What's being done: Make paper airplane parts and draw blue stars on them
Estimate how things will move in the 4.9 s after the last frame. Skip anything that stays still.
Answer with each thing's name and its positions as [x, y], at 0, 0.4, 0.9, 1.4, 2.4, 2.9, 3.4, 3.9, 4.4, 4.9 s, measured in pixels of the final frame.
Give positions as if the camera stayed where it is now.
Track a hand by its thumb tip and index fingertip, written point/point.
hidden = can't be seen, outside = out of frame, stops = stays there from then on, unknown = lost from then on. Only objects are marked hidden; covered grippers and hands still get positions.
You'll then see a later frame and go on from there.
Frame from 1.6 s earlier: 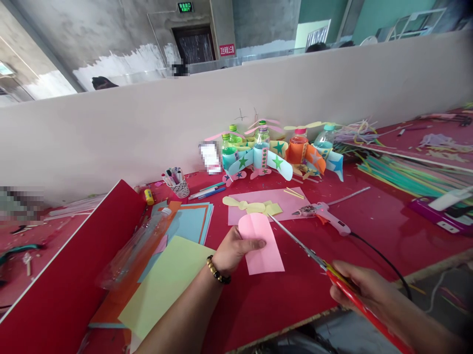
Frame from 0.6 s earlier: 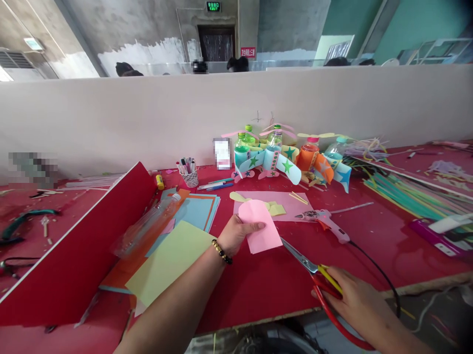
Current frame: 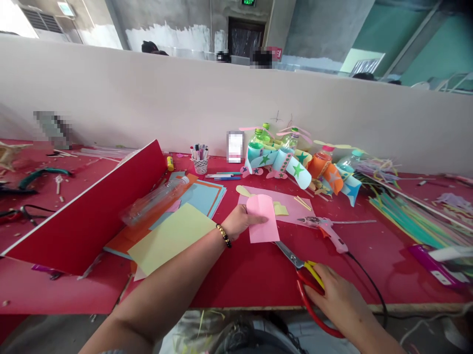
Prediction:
scissors with red and yellow handles: [302, 266] [286, 255] stops
pink paper piece with rounded end: [262, 218] [264, 221] [270, 215] [278, 205] [276, 205] [272, 206] [269, 213] [250, 190] [200, 194] [187, 212]
left hand: [271, 221]/[267, 215] [271, 223]/[269, 219] [264, 222]/[258, 223] [257, 207]/[256, 207] [261, 207]/[255, 213] [259, 204]/[252, 210] [262, 211]/[258, 216] [246, 193]/[240, 199] [199, 198]/[191, 203] [180, 222]/[170, 210]
right hand: [309, 281]/[307, 269] [293, 258]/[294, 253] [277, 202]/[282, 205] [288, 196]/[291, 199] [287, 197]/[289, 199] [285, 198]/[286, 201] [282, 199]/[283, 202] [286, 196]/[286, 196] stops

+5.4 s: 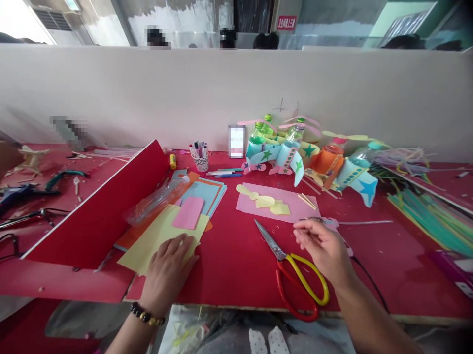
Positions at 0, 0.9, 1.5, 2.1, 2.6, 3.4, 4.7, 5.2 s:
yellow paper wing strip with rounded ends: [279, 208] [279, 208] [279, 208] [279, 208] [279, 208] [274, 213] stops
left hand: [194, 254]/[193, 239] [265, 228]/[269, 217] [264, 224]/[267, 215] [262, 224]/[265, 217] [263, 225]/[265, 216] [265, 217]/[264, 203] [267, 212]/[260, 211] [268, 212]/[264, 214]
right hand: [297, 232]/[295, 230] [304, 276]/[295, 266] [343, 242]/[344, 235] [345, 237]/[350, 228] [289, 216]/[282, 206] [280, 218]/[277, 209] [281, 217]/[283, 222] [280, 217]/[282, 222]

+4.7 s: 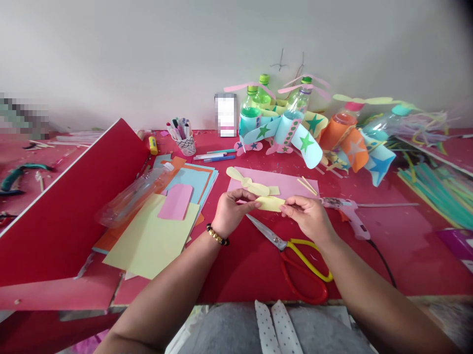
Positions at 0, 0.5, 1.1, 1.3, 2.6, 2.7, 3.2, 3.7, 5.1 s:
left hand: [263, 203]/[255, 201] [265, 204]/[260, 205] [265, 203]/[261, 205] [266, 204]/[262, 206] [265, 209]/[260, 205] [265, 211]/[260, 207] [266, 214]/[264, 208] [264, 206]/[260, 207] [264, 201]/[259, 205]
right hand: [280, 206]/[282, 211] [279, 208]/[282, 212] [279, 206]/[282, 211] [279, 206]/[281, 210] [281, 208]/[284, 211] [280, 208]/[283, 211] [280, 207]/[283, 210] [280, 206]/[284, 209] [269, 212]/[275, 188]

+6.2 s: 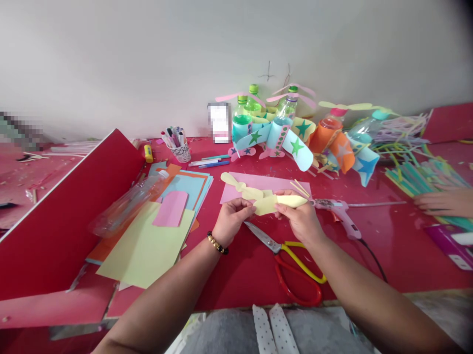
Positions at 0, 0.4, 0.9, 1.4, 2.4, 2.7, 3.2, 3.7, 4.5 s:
yellow paper wing strip with rounded ends: [276, 203] [268, 209] [267, 209] [268, 210] [266, 211] [266, 211] [262, 210] [258, 208] [241, 247]
pink hot glue gun: [338, 208] [338, 208] [338, 208] [338, 208] [338, 208] [338, 208] [338, 208] [330, 224] [313, 258]
left hand: [258, 206]/[253, 209] [263, 210]/[258, 216] [261, 210]/[256, 216] [262, 210]/[257, 214] [262, 209]/[258, 214] [262, 209]/[257, 214] [259, 209]/[254, 213] [255, 208]/[250, 211] [233, 245]/[231, 250]
right hand: [274, 204]/[276, 194] [267, 211]/[267, 205] [270, 209]/[270, 210] [266, 214]/[267, 210] [266, 214]/[267, 210] [266, 214]/[267, 211] [285, 203]/[284, 197] unknown

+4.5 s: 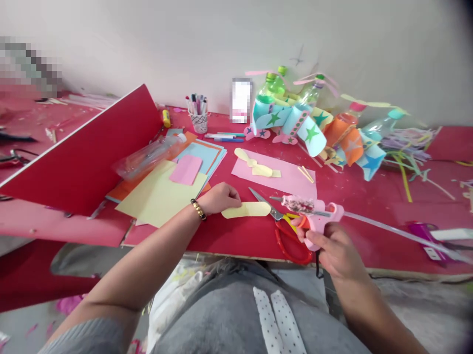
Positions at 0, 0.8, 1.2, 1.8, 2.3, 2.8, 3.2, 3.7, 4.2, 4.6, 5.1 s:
pink hot glue gun: [316, 212] [287, 223] [282, 220] [273, 219] [271, 218] [271, 216] [271, 213] [269, 213] [270, 214] [272, 221] [269, 214]
left hand: [241, 204]/[238, 209] [240, 208]/[240, 205] [239, 223]/[241, 220] [240, 231]/[244, 218] stops
right hand: [307, 230]/[300, 224] [283, 238]/[277, 234] [277, 234]/[276, 233] [271, 231]/[279, 244] [270, 230]/[279, 243] [270, 229]/[279, 243] [269, 225]/[276, 237] [268, 227]/[278, 240] [269, 227]/[272, 235] [272, 235]/[272, 239] [269, 229]/[270, 234]

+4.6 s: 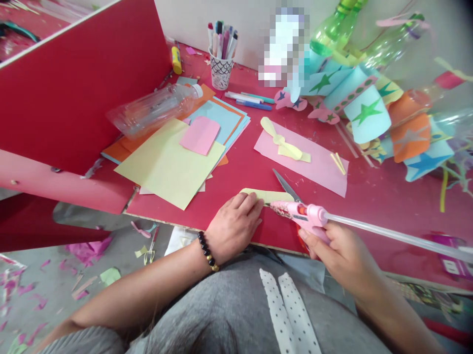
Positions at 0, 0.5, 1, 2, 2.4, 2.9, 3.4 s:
pink hot glue gun: [308, 215] [307, 207] [308, 215] [340, 197] [372, 192] [355, 177] [342, 181]
left hand: [261, 217]/[264, 203] [261, 219]/[265, 204] [260, 218]/[265, 203] [258, 217]/[265, 202] [259, 215]/[266, 202] [260, 209]/[264, 204] [257, 199]/[259, 204]
right hand: [302, 230]/[297, 233] [299, 223]/[296, 227] [302, 228]/[299, 235] [334, 215]/[333, 210] [363, 206]/[365, 202] [353, 188]/[349, 192] [347, 188]/[342, 188]

